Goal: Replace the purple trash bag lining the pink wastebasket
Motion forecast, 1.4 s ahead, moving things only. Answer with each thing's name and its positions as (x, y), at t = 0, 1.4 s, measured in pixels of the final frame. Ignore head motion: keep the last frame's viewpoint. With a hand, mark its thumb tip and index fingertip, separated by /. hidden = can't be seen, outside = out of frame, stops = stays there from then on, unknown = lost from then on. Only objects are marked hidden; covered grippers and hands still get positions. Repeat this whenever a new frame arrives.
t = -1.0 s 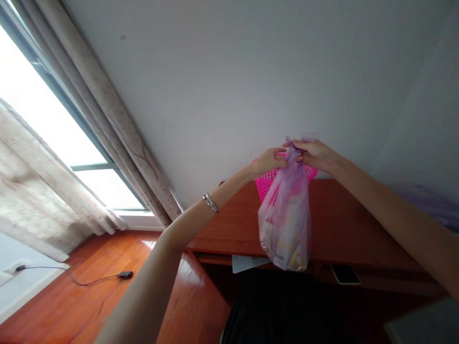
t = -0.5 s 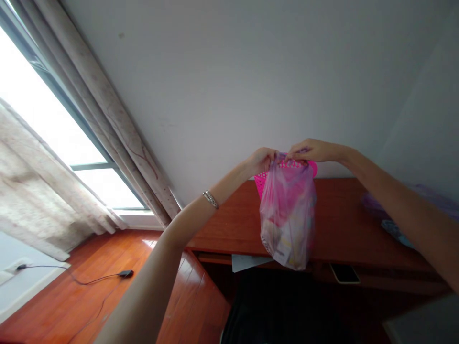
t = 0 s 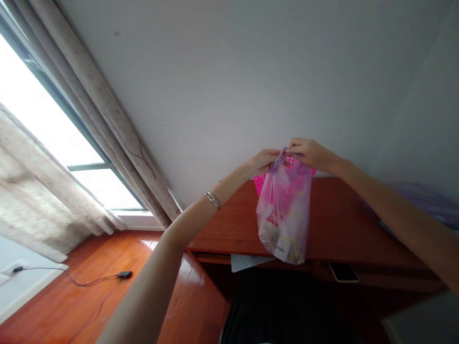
filled purple trash bag: (284, 212) (287, 226)
left hand: (286, 160)/(291, 158) (259, 167)/(258, 174)
right hand: (289, 156)/(284, 159) (318, 166)/(322, 173)

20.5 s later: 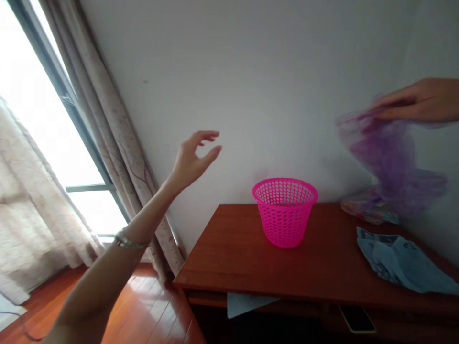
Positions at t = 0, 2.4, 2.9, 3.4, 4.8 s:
empty purple trash bag: (393, 162) (246, 172) (274, 128) (281, 152) (291, 191)
left hand: (221, 149)/(219, 135) (166, 103)/(171, 114) (211, 97)/(204, 91) (228, 125)/(221, 122) (237, 211)/(249, 206)
right hand: (367, 113)/(362, 118) (339, 126)/(336, 143) (331, 74)/(336, 79) (330, 107)/(333, 112) unknown

